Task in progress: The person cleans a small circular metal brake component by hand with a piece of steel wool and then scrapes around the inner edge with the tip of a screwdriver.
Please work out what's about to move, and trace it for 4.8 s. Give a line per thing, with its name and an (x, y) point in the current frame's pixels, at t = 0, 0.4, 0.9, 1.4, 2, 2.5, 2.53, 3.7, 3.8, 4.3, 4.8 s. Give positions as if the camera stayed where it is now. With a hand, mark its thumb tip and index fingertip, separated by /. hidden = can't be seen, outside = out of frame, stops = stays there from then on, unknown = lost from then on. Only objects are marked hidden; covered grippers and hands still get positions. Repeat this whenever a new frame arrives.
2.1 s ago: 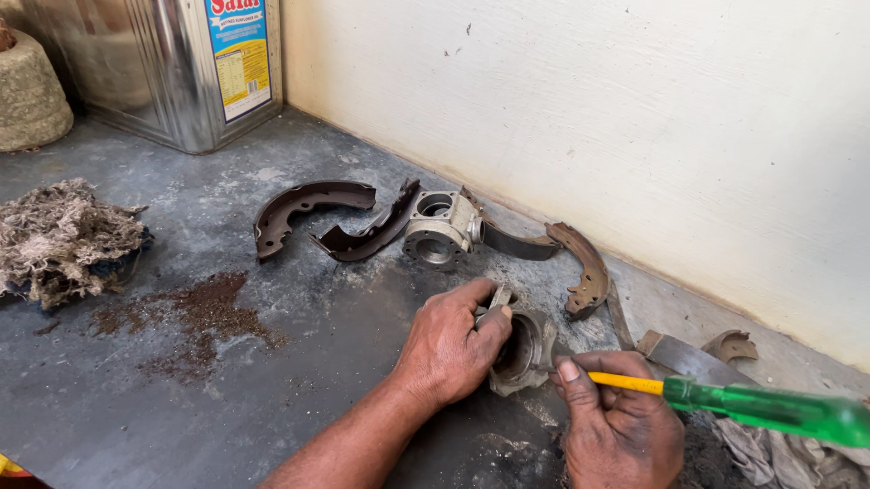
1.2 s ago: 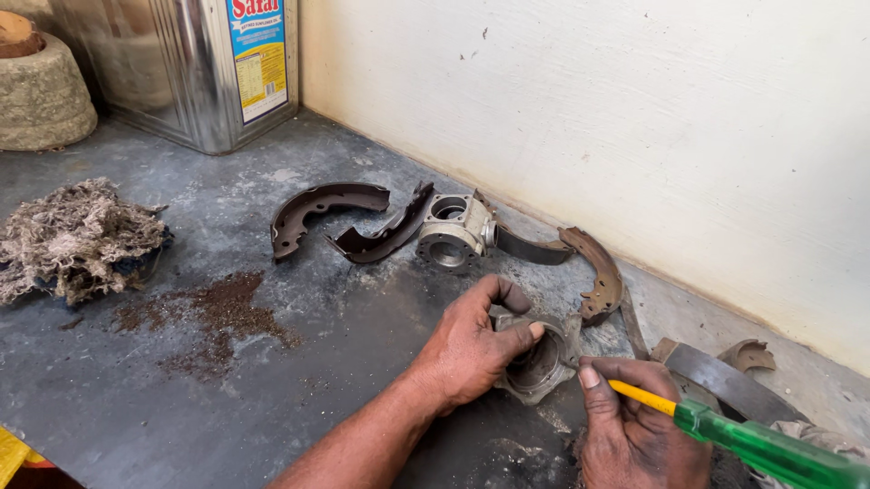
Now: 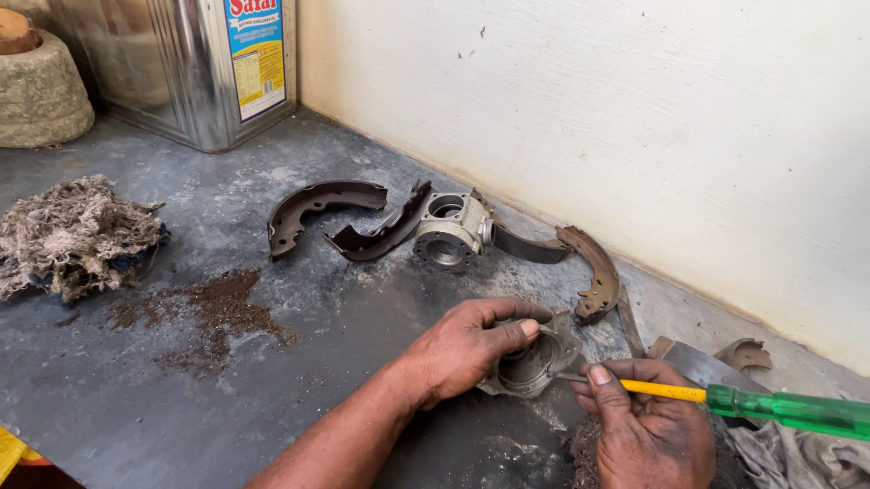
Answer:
screwdriver with green handle and yellow shaft: (720, 399) (689, 396) (683, 397) (704, 392) (720, 397) (719, 388) (725, 390) (693, 387) (689, 384) (695, 398) (710, 403)
left hand: (532, 326)/(542, 319) (529, 323)/(539, 314) (532, 331)/(545, 321) (534, 333)/(544, 320) (525, 322)/(540, 315) (525, 315)/(539, 310) (525, 315)/(537, 310) (528, 319)/(540, 312) (527, 318)/(539, 311) (536, 340)/(543, 310) (533, 318)/(525, 312)
right hand: (601, 370)/(603, 372) (575, 377)/(578, 378) (573, 373)/(576, 377) (581, 364)/(586, 371) (602, 370)/(606, 374) (593, 376)/(594, 377) (596, 374)/(597, 374) (579, 367)/(583, 372) (573, 369)/(575, 374) (584, 367)/(590, 365) (589, 366)/(592, 368)

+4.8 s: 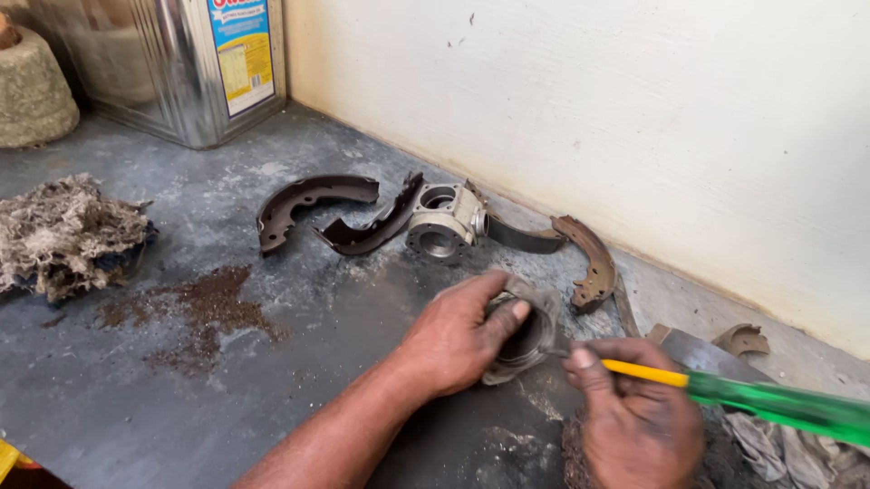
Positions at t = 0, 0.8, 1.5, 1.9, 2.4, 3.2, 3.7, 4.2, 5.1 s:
round grey metal brake housing with flange tabs: (519, 330) (511, 332) (509, 329) (508, 326) (502, 327) (505, 327) (505, 330) (508, 329) (506, 337)
screwdriver with green handle and yellow shaft: (705, 387) (697, 402) (656, 424) (667, 427) (652, 428) (618, 400) (635, 396) (627, 397) (637, 414)
left hand: (525, 307)/(518, 301) (505, 306)/(513, 307) (500, 309)/(511, 305) (495, 307)/(502, 294) (473, 320)/(462, 295) (479, 334)/(490, 284) (483, 338)/(489, 288) (477, 342)/(487, 289) (474, 362)/(506, 287)
right hand: (584, 354)/(587, 355) (580, 351)/(586, 349) (555, 362)/(564, 365) (559, 359)/(566, 364) (562, 353)/(571, 347) (544, 349)/(551, 359) (549, 342)/(547, 353) (550, 347)/(552, 365) (557, 352)/(559, 368)

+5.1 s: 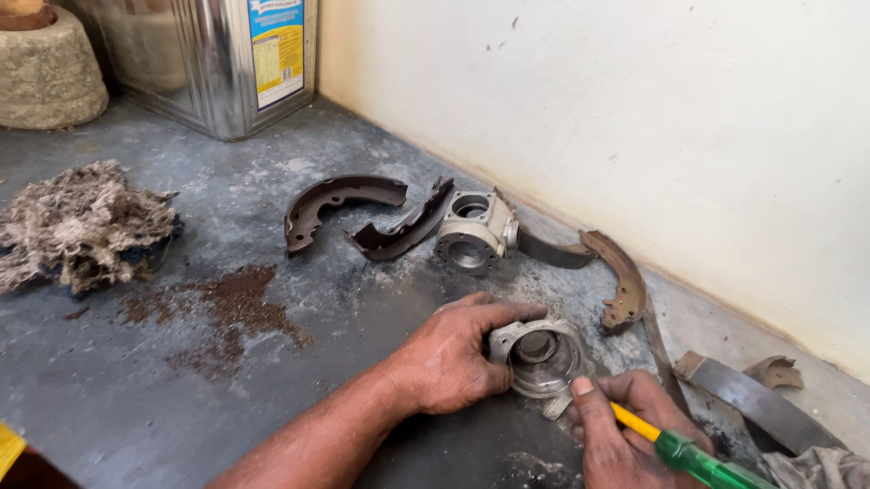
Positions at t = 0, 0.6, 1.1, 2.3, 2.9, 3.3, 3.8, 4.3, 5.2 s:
round grey metal brake housing with flange tabs: (540, 359) (541, 361) (548, 357) (555, 352) (553, 354) (556, 345) (561, 347) (559, 347) (566, 352)
screwdriver with green handle and yellow shaft: (676, 450) (688, 441) (677, 439) (686, 442) (692, 447) (684, 432) (681, 430) (678, 428) (711, 431)
left hand: (505, 383)/(541, 305) (505, 392)/(537, 313) (514, 387)/(541, 309) (522, 380)/(539, 306) (527, 380)/(537, 304) (530, 375)/(534, 301) (538, 375)/(540, 302) (534, 360)/(540, 298) (531, 357)/(528, 322)
right hand: (589, 376)/(590, 392) (586, 377)/(587, 395) (582, 375)/(581, 388) (600, 377)/(595, 393) (597, 375)/(596, 390) (593, 370)/(589, 371) (587, 371)/(583, 369) (589, 374)/(586, 372) (614, 371)/(627, 368)

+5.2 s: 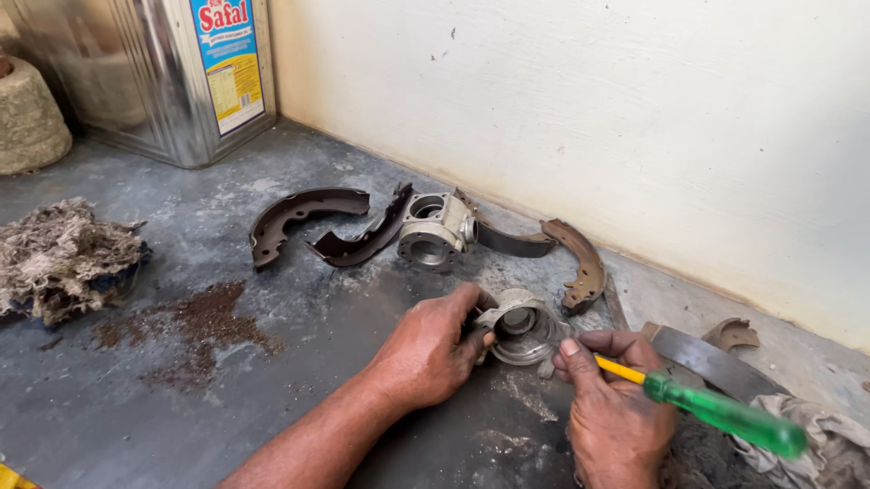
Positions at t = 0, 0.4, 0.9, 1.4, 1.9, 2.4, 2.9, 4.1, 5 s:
round grey metal brake housing with flange tabs: (521, 329) (518, 321) (524, 320) (530, 318) (528, 319) (531, 324) (541, 314) (514, 310) (515, 311)
screwdriver with green handle and yellow shaft: (658, 387) (636, 376) (623, 385) (616, 386) (633, 385) (607, 390) (678, 385) (681, 393) (633, 380)
left hand: (489, 336)/(486, 306) (485, 330)/(503, 283) (493, 331)/(502, 289) (502, 324)/(513, 290) (500, 321)/(513, 288) (510, 325)/(523, 288) (498, 327)/(491, 320) (478, 319)/(491, 266) (490, 291)/(489, 271)
right hand: (569, 343)/(582, 339) (567, 347)/(581, 343) (554, 358)/(562, 354) (551, 349)/(559, 349) (562, 350)/(573, 347) (545, 361)/(553, 356) (597, 357)/(604, 357) (600, 346)/(604, 348) (572, 336)/(583, 335)

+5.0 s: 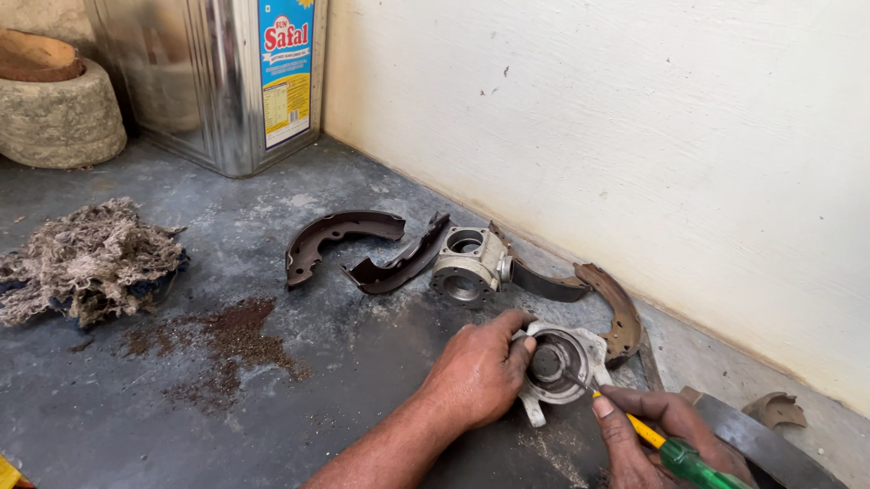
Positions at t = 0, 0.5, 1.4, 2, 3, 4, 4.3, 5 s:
round grey metal brake housing with flange tabs: (556, 365) (563, 375) (567, 374) (567, 379) (573, 382) (567, 377) (569, 376) (561, 381)
screwdriver with green handle and yellow shaft: (680, 456) (653, 443) (693, 443) (717, 436) (682, 432) (660, 437) (650, 440) (667, 448)
left hand: (533, 342)/(529, 319) (539, 354)/(542, 335) (540, 361)/(541, 336) (540, 362)/(543, 334) (547, 367)/(551, 334) (540, 362)/(538, 333) (539, 362)/(535, 338) (521, 381)/(526, 345)
right hand: (612, 398)/(624, 398) (602, 402)/(610, 409) (616, 388)/(625, 401) (628, 386)/(626, 391) (602, 385)/(611, 396) (584, 393)/(597, 396) (584, 395)/(593, 393) (582, 402)/(589, 404)

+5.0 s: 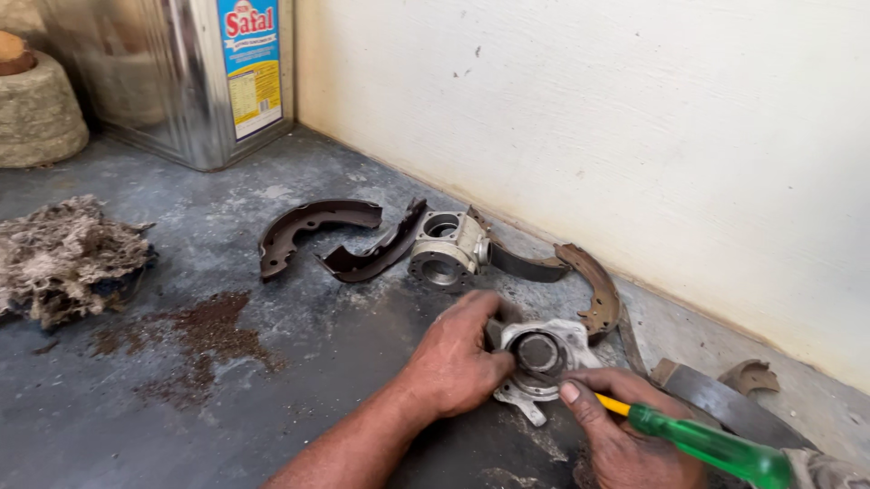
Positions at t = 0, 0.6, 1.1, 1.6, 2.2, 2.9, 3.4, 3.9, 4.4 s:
screwdriver with green handle and yellow shaft: (646, 420) (679, 435) (652, 436) (634, 463) (638, 454) (623, 448) (623, 442) (663, 450) (639, 449)
left hand: (501, 363)/(506, 326) (502, 357)/(500, 330) (503, 370)/(528, 301) (500, 382)/(528, 312) (507, 386)/(528, 316) (507, 379)/(530, 318) (505, 375)/(526, 327) (513, 376)/(533, 317) (505, 382)/(524, 310)
right hand: (563, 380)/(570, 381) (595, 389)/(601, 388) (581, 392)/(586, 392) (578, 415)/(584, 421) (575, 391)/(575, 393) (564, 397)/(568, 397) (565, 393)/(568, 392) (590, 390)/(594, 393) (579, 394)/(584, 397)

